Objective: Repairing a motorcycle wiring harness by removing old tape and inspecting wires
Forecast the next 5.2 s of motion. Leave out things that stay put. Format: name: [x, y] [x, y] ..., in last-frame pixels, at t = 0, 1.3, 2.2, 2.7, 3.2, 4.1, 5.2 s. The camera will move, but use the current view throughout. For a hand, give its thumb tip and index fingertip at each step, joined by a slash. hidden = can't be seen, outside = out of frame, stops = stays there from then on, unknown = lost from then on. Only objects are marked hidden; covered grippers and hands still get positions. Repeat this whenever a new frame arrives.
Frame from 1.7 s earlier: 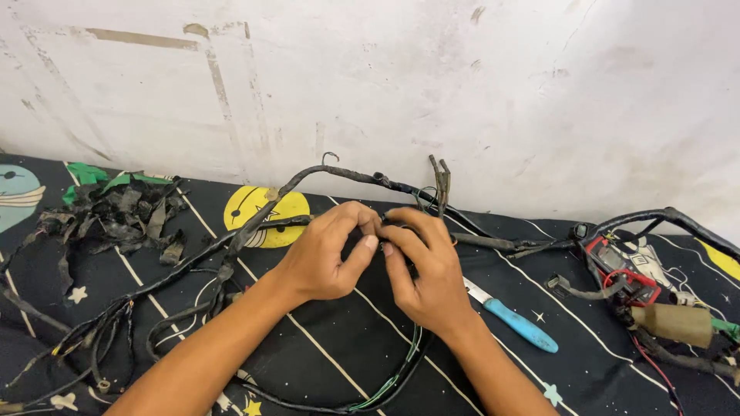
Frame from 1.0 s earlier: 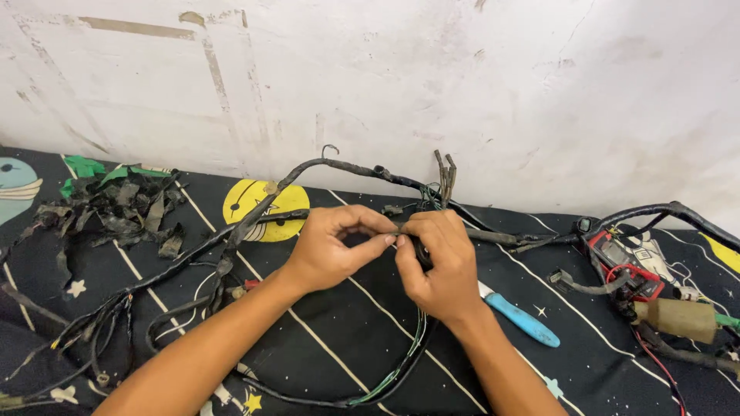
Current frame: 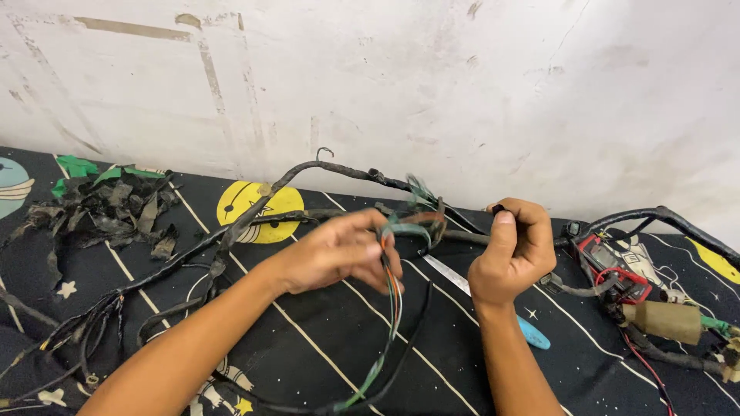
motorcycle wiring harness: [391, 245] [364, 254] [391, 225] [381, 218] [387, 225] [399, 248] [390, 250]
roll of black electrical tape: [504, 215] hidden [439, 255] [415, 265] [395, 274] [402, 289] [402, 289]
left hand: [380, 253]/[403, 244] [352, 300]/[355, 306] [388, 246]/[386, 250] [377, 234]/[380, 232] [382, 242]/[384, 237] [397, 282]/[380, 286] [387, 287]/[364, 292]
right hand: [509, 211]/[498, 215] [388, 266]/[391, 274] [449, 228]/[438, 239] [400, 252]/[399, 252] [363, 281]/[368, 262] [400, 250]/[390, 259] [384, 250]/[390, 234]

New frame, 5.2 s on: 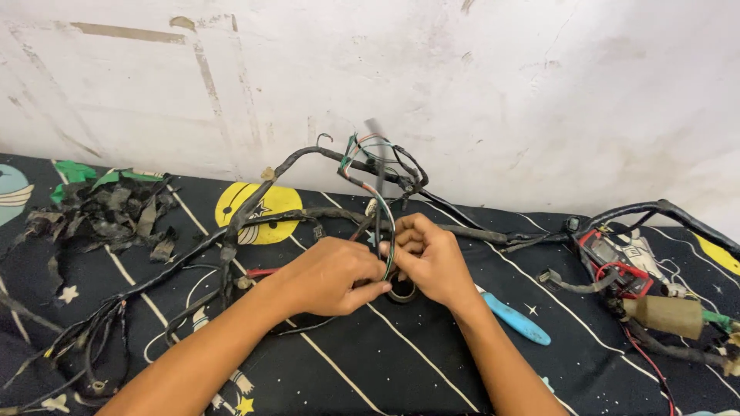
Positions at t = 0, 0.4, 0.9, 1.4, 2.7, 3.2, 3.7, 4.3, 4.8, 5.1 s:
motorcycle wiring harness: [390, 248] [394, 248] [398, 243] [398, 243] [376, 227] [376, 225] [371, 229] [363, 229] [361, 214] [361, 218]
left hand: [387, 285]/[363, 291] [390, 288]/[365, 288] [394, 270]/[378, 280] [397, 274]/[389, 251] [391, 250]/[372, 258] [372, 228]/[377, 219] [368, 227]/[370, 211] [346, 208]/[349, 187] [346, 205]/[345, 163] [349, 200]/[348, 172]
right hand: [383, 248]/[390, 232] [402, 245]/[394, 246] [408, 226]/[401, 239] [411, 220]/[400, 236] [380, 221]/[379, 196] [377, 236]/[391, 207] [375, 245]/[385, 221] [372, 248]/[372, 228] [375, 241]/[365, 225] [368, 241]/[363, 231]

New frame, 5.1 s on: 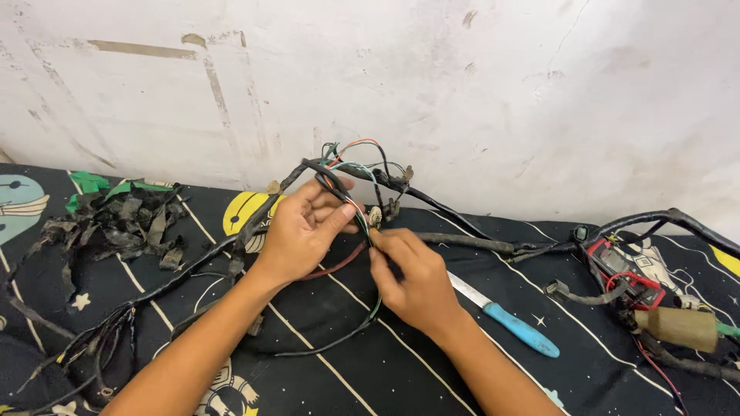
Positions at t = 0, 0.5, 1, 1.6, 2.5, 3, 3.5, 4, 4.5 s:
motorcycle wiring harness: [364, 228] [371, 232] [373, 240] [371, 238] [369, 239] [382, 246] [387, 251] [381, 240] [375, 233]
left hand: [352, 210]/[351, 182] [374, 239]/[377, 221] [374, 256]/[383, 210] [367, 248]/[380, 219] [358, 221]/[365, 227] [372, 231]/[361, 236] [390, 304]/[395, 260] [380, 247]/[378, 230] [375, 237]/[363, 213]
right hand: [371, 250]/[366, 240] [373, 213]/[368, 203] [374, 230]/[374, 224] [371, 231]/[363, 220] [376, 239]/[370, 229] [388, 229]/[378, 215] [407, 202]/[407, 188] [386, 240]/[392, 260] [368, 268]/[375, 258]

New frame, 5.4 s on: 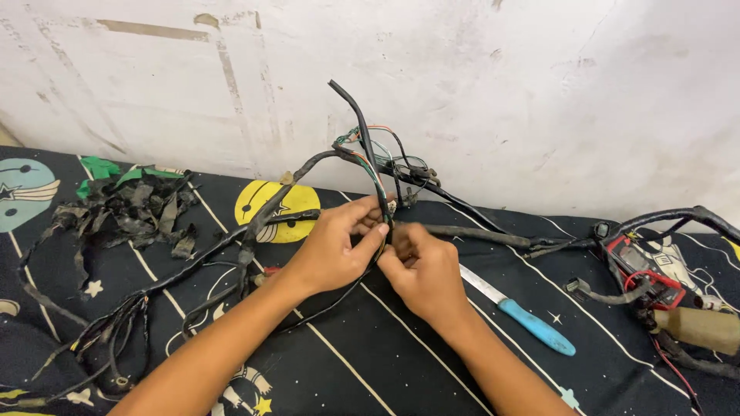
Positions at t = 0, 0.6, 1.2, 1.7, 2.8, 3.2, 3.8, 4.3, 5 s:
left hand: [386, 228]/[390, 205] [387, 238]/[389, 206] [392, 241]/[399, 214] [395, 247]/[393, 213] [401, 249]/[389, 223] [397, 234]/[404, 210] [385, 236]/[388, 206] [377, 220]/[383, 222] [378, 235]/[380, 218]
right hand: [393, 250]/[392, 245] [399, 247]/[403, 216] [392, 262]/[396, 224] [406, 222]/[406, 218] [399, 232]/[395, 234] [396, 238]/[400, 241] [395, 238]/[396, 245] [393, 239]/[410, 209] [393, 244]/[388, 225]

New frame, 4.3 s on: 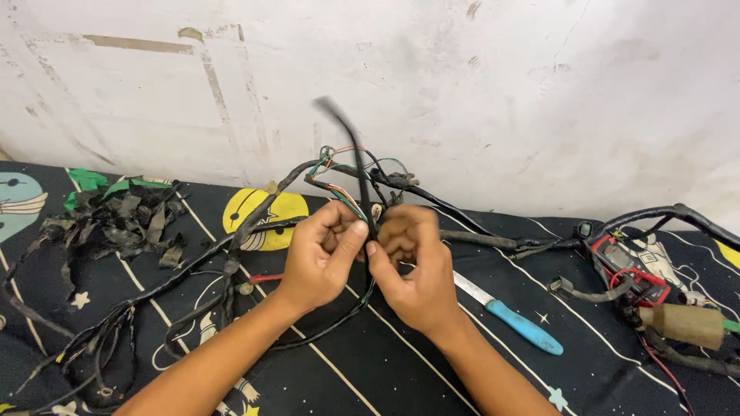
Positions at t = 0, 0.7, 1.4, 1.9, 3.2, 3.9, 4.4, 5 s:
left hand: [359, 226]/[366, 227] [362, 240]/[364, 224] [371, 229]/[371, 219] [375, 246]/[364, 198] [374, 236]/[376, 210] [369, 248]/[367, 212] [370, 251]/[368, 206] [367, 242]/[372, 200]
right hand: [374, 244]/[390, 214] [375, 249]/[369, 230] [378, 240]/[378, 229] [377, 252]/[374, 233] [376, 246]/[375, 238] [375, 252]/[374, 250] [378, 244]/[374, 245] [379, 246]/[375, 243]

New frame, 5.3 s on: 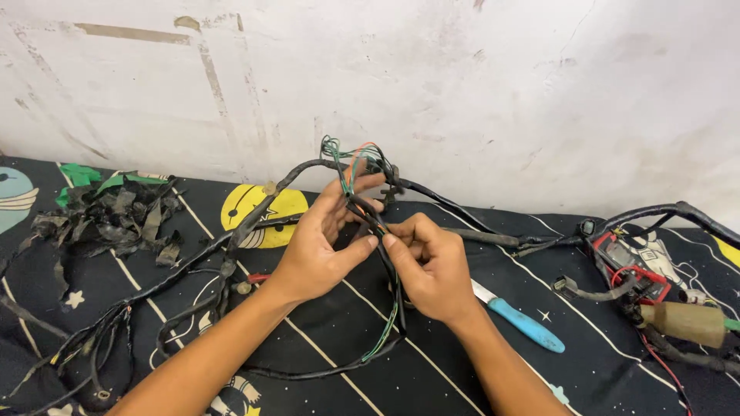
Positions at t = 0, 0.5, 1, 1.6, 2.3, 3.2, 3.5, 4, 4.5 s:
left hand: [378, 239]/[359, 163] [374, 237]/[362, 167] [364, 228]/[345, 155] [357, 213]/[352, 168] [365, 219]/[338, 155] [374, 224]/[340, 164] [373, 220]/[335, 174] [380, 221]/[368, 210] [378, 227]/[370, 211]
right hand: [393, 240]/[390, 240] [388, 243]/[385, 241] [376, 241]/[376, 237] [385, 242]/[389, 250] [381, 234]/[379, 223] [387, 224]/[385, 225] [379, 229]/[375, 228] [379, 217]/[372, 207] [382, 228]/[371, 215]

